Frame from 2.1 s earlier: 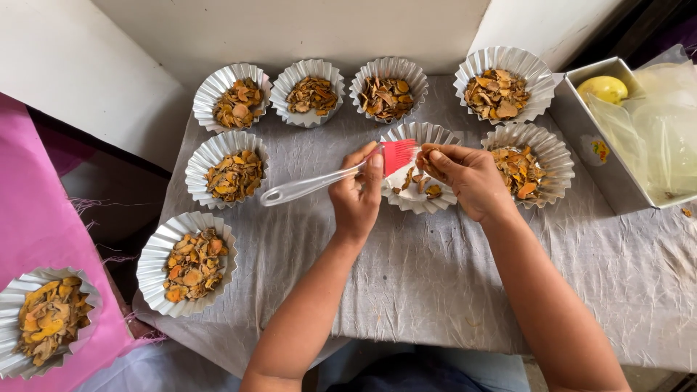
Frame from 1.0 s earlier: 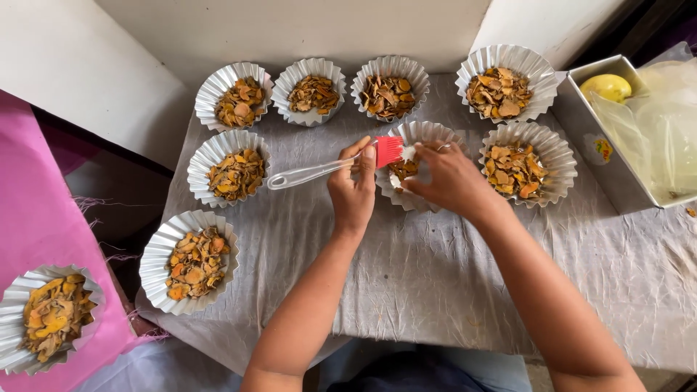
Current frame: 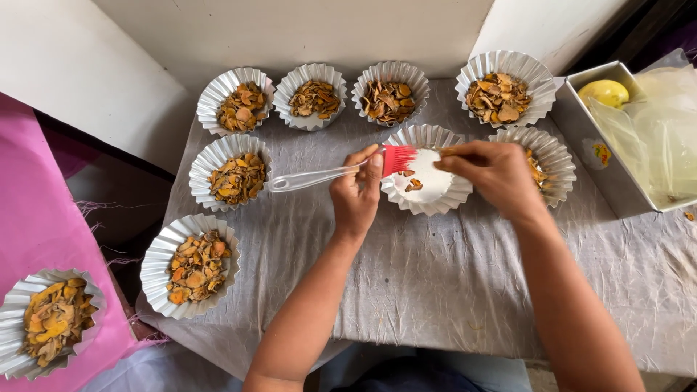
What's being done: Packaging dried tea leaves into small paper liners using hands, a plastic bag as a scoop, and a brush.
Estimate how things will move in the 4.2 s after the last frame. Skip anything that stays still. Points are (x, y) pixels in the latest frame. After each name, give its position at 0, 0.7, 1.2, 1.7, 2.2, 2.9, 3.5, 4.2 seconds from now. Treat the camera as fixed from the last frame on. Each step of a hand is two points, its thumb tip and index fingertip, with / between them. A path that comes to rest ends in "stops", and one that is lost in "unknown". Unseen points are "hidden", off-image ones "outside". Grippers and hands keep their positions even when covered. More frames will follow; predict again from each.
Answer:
red silicone brush with clear handle: (344, 171) (336, 169) (330, 168) (344, 172) (330, 169) (342, 173) (333, 175) (332, 174)
fluted silver cup: (426, 170) (426, 170) (426, 170) (426, 170) (426, 170) (426, 170) (429, 167) (420, 203)
left hand: (378, 160)/(377, 150) (368, 153)/(367, 142) (365, 151)/(363, 141) (382, 161)/(380, 151) (363, 152)/(362, 141) (379, 161)/(378, 151) (367, 156)/(365, 143) (368, 156)/(367, 143)
right hand: (440, 165)/(442, 154) (412, 191)/(409, 161) (404, 184)/(405, 180) (456, 156)/(461, 141) (435, 173)/(429, 161) (432, 161)/(434, 158) (453, 179)/(456, 175) (425, 249)/(421, 247)

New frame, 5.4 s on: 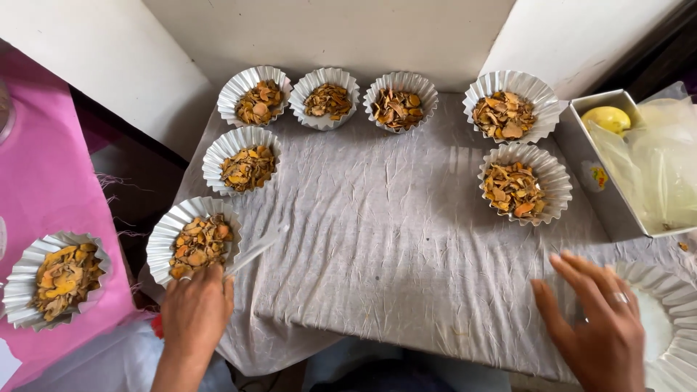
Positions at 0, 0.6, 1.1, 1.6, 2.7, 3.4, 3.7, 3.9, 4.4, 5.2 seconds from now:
red silicone brush with clear handle: (227, 271) (334, 248) (343, 194) (306, 130) (305, 137) stops
fluted silver cup: (525, 184) (513, 185) (421, 171) (403, 168) (403, 168) (403, 168) (403, 168) (403, 168) (403, 168) (409, 184)
fluted silver cup: (194, 242) (304, 198) (309, 168) stops
small clear plastic bag: hidden hidden hidden hidden (676, 150) (461, 212) (464, 211) (461, 212) (460, 221) (466, 173)
dried orange-brown slices: (513, 189) (501, 192) (418, 177) (401, 174) (401, 174) (401, 174) (401, 174) (401, 174) (401, 174) (417, 196)
left hand: (230, 279)/(217, 274) (324, 235)/(321, 239) (341, 193)/(343, 192) (310, 146)/(302, 120) (389, 171)/(380, 154) (454, 230)/(455, 181) (447, 220)/(462, 200) (443, 219)/(452, 197) (458, 234)/(457, 235) (403, 211)/(411, 187)
right hand: (538, 284)/(555, 261) (502, 230)/(506, 222) (429, 210)/(420, 209) (428, 219)/(422, 201) outside (439, 235)/(486, 169) (432, 233)/(480, 173) (429, 230)/(476, 175) (425, 234)/(463, 189) (449, 199)/(473, 143)

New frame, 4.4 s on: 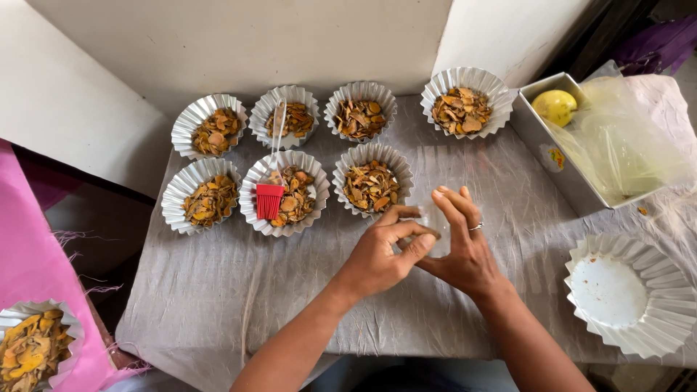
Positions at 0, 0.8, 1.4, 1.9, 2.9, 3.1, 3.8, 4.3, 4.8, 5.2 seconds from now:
fluted silver cup: (372, 180) (383, 192) stops
small clear plastic bag: (436, 223) (435, 173) (438, 178) (430, 185) (422, 189) (423, 189) (424, 188) (430, 186) (453, 167) (443, 175)
dried orange-brown slices: (371, 186) (393, 201) (393, 204) (390, 201) (386, 196) (386, 195) (394, 197) (396, 197) (396, 209) (398, 209)
left hand: (434, 238)/(435, 238) (382, 218)/(387, 193) (375, 208)/(387, 187) (379, 197)/(387, 173) (389, 188)/(381, 184) (392, 193)/(385, 184) (400, 180)/(401, 175) (407, 170)/(410, 171) (387, 207)/(390, 184) (377, 205)/(391, 185)
right hand: (406, 240)/(433, 192) (423, 201)/(437, 144) (425, 207)/(436, 152) (413, 215)/(417, 157) (406, 219)/(414, 157) (405, 218)/(412, 158) (404, 215)/(421, 151) (407, 213)/(428, 148) (432, 188)/(467, 133) (427, 202)/(448, 146)

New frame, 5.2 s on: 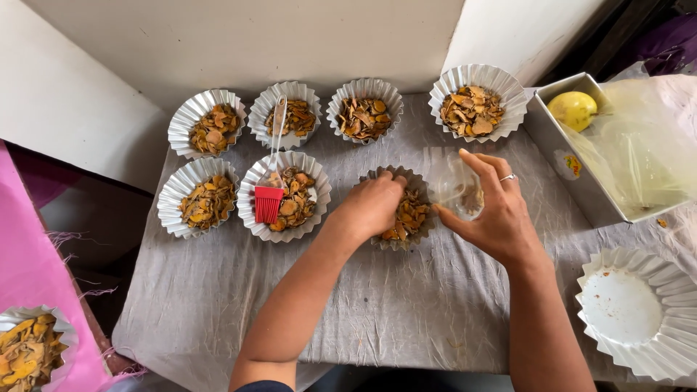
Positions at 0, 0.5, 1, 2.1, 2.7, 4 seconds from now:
small clear plastic bag: (455, 185) (439, 196) (437, 198) (436, 194) (435, 196) (451, 189)
dried orange-brown slices: (405, 216) (393, 210) (397, 207) (409, 205) (420, 204) (393, 209)
left hand: (383, 211)/(398, 190) (399, 204)/(414, 169) (416, 189)/(407, 166) (408, 187)/(411, 192) (414, 191)/(429, 186) (382, 200)/(390, 185)
right hand: (437, 213)/(462, 155) (421, 226)/(432, 165) (414, 222)/(431, 161) (409, 221)/(436, 160) (408, 226)/(441, 155) (432, 213)/(454, 154)

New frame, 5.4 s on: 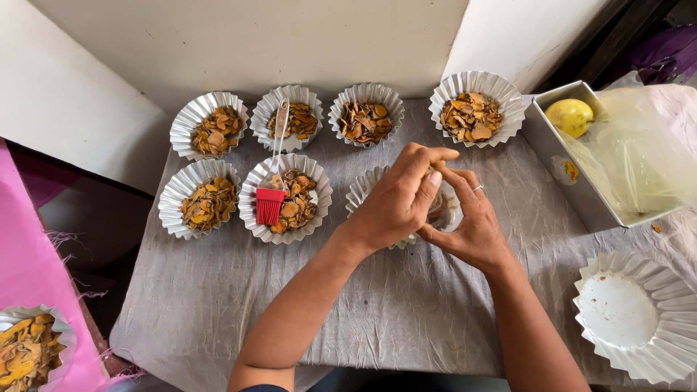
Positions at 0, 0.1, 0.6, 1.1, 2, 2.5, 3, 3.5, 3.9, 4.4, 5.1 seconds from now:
small clear plastic bag: (442, 204) (442, 204) (440, 204) (444, 199) (442, 193) (439, 193) (446, 188) (448, 189) (446, 196) (448, 192) (445, 187)
dried orange-brown slices: (436, 200) (436, 201) (429, 198) (443, 201) (440, 199) (438, 199) (446, 194) (450, 197) (448, 204) (444, 192) (447, 191)
left hand: (435, 173)/(455, 154) (436, 174)/(458, 161) (424, 194)/(423, 192) (433, 204)/(434, 205) (355, 267)/(337, 260) (343, 254)/(343, 256) (408, 209)/(403, 204) (419, 193)/(421, 197) (429, 208)/(426, 201) (438, 208)/(444, 197) (385, 226)/(390, 200)
right hand: (414, 225)/(435, 163) (414, 225)/(435, 167) (411, 224)/(435, 166) (413, 223)/(460, 149) (412, 226)/(461, 151) (408, 225)/(449, 155) (415, 217)/(460, 150) (435, 205)/(464, 148) (457, 185)/(450, 189) (429, 217)/(454, 156) (426, 218)/(458, 151)

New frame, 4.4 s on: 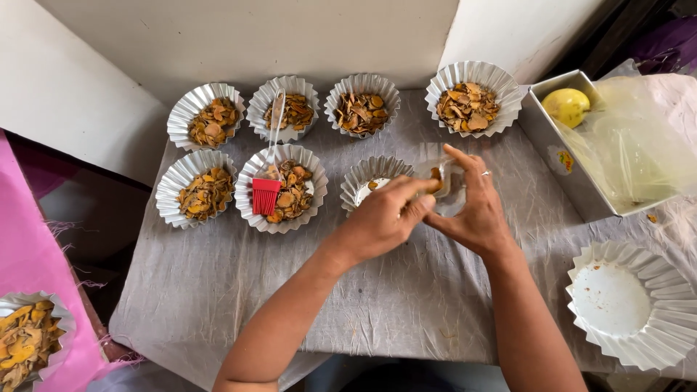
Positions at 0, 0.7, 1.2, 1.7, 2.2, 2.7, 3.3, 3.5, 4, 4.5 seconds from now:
small clear plastic bag: (442, 183) (439, 178) (436, 185) (430, 188) (426, 195) (425, 194) (445, 175) (435, 180) (429, 184) (428, 189)
dried orange-brown slices: (438, 183) (441, 182) (440, 192) (434, 195) (423, 195) (424, 195) (440, 172) (429, 179) (425, 184) (426, 189)
left hand: (430, 197)/(437, 187) (380, 218)/(386, 192) (386, 217)/(389, 197) (381, 209)/(383, 195) (406, 191)/(405, 178) (415, 178)/(411, 166) (388, 209)/(396, 200) (383, 220)/(386, 214) (380, 215)/(388, 204) (377, 208)/(380, 203)
right hand: (423, 208)/(448, 147) (420, 209)/(452, 141) (418, 216)/(434, 155) (415, 216)/(427, 159) (402, 222)/(421, 159) (403, 219)/(424, 155) (421, 198)/(460, 137) (411, 205)/(443, 143) (407, 211)/(434, 149) (406, 214)/(427, 154)

